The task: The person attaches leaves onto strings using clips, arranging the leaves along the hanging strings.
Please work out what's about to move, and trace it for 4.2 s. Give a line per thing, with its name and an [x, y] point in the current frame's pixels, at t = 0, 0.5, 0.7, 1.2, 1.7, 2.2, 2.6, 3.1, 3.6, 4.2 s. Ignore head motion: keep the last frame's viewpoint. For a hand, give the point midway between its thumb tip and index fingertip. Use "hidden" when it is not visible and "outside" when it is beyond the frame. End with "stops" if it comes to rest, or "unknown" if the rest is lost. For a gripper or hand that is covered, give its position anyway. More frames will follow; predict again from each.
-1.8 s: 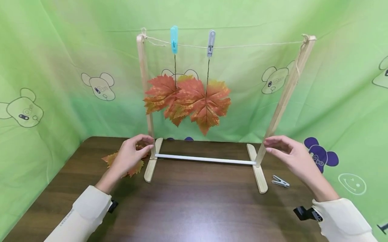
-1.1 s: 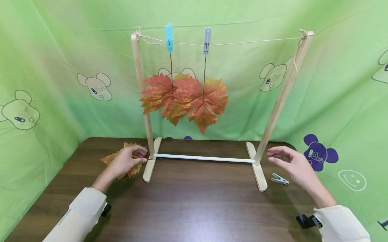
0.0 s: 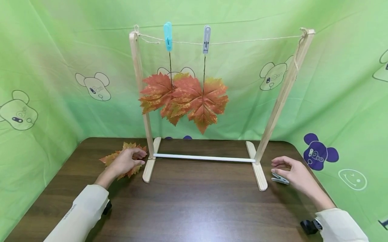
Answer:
right hand: [281, 167] [283, 170] [284, 170] [284, 173] [283, 175] stops

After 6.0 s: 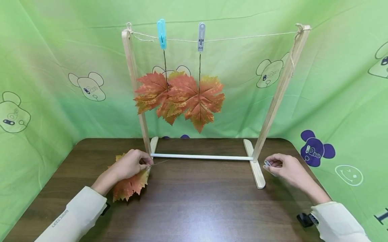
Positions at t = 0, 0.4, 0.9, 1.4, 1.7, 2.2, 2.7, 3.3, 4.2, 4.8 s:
orange maple leaf: [126, 179] [135, 183] [147, 187] [160, 186] [170, 183] [186, 180] [201, 172] [219, 159] [236, 144] [244, 130]
gray plastic clothespin: [268, 165] [267, 161] [263, 156] [261, 150] [259, 145] [259, 141] [261, 131] [263, 113] [262, 91] [262, 74]
left hand: [160, 166] [169, 168] [180, 166] [193, 164] [202, 160] [216, 156] [227, 149] [239, 136] [252, 119] [256, 103]
right hand: [276, 166] [275, 162] [272, 157] [270, 149] [267, 145] [268, 139] [269, 127] [273, 109] [272, 86] [273, 67]

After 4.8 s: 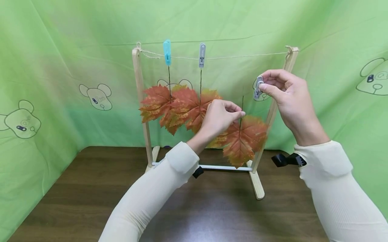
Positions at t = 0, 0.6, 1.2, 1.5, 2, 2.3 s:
orange maple leaf: [241, 139] [246, 130] [246, 125] [246, 123] [246, 121] [246, 119]
gray plastic clothespin: [258, 88] [257, 75] [257, 66] [257, 61] [256, 53] [256, 48]
left hand: [254, 115] [259, 104] [259, 97] [260, 96] [260, 93] [260, 92]
right hand: [268, 81] [268, 67] [269, 59] [269, 53] [268, 44] [268, 39]

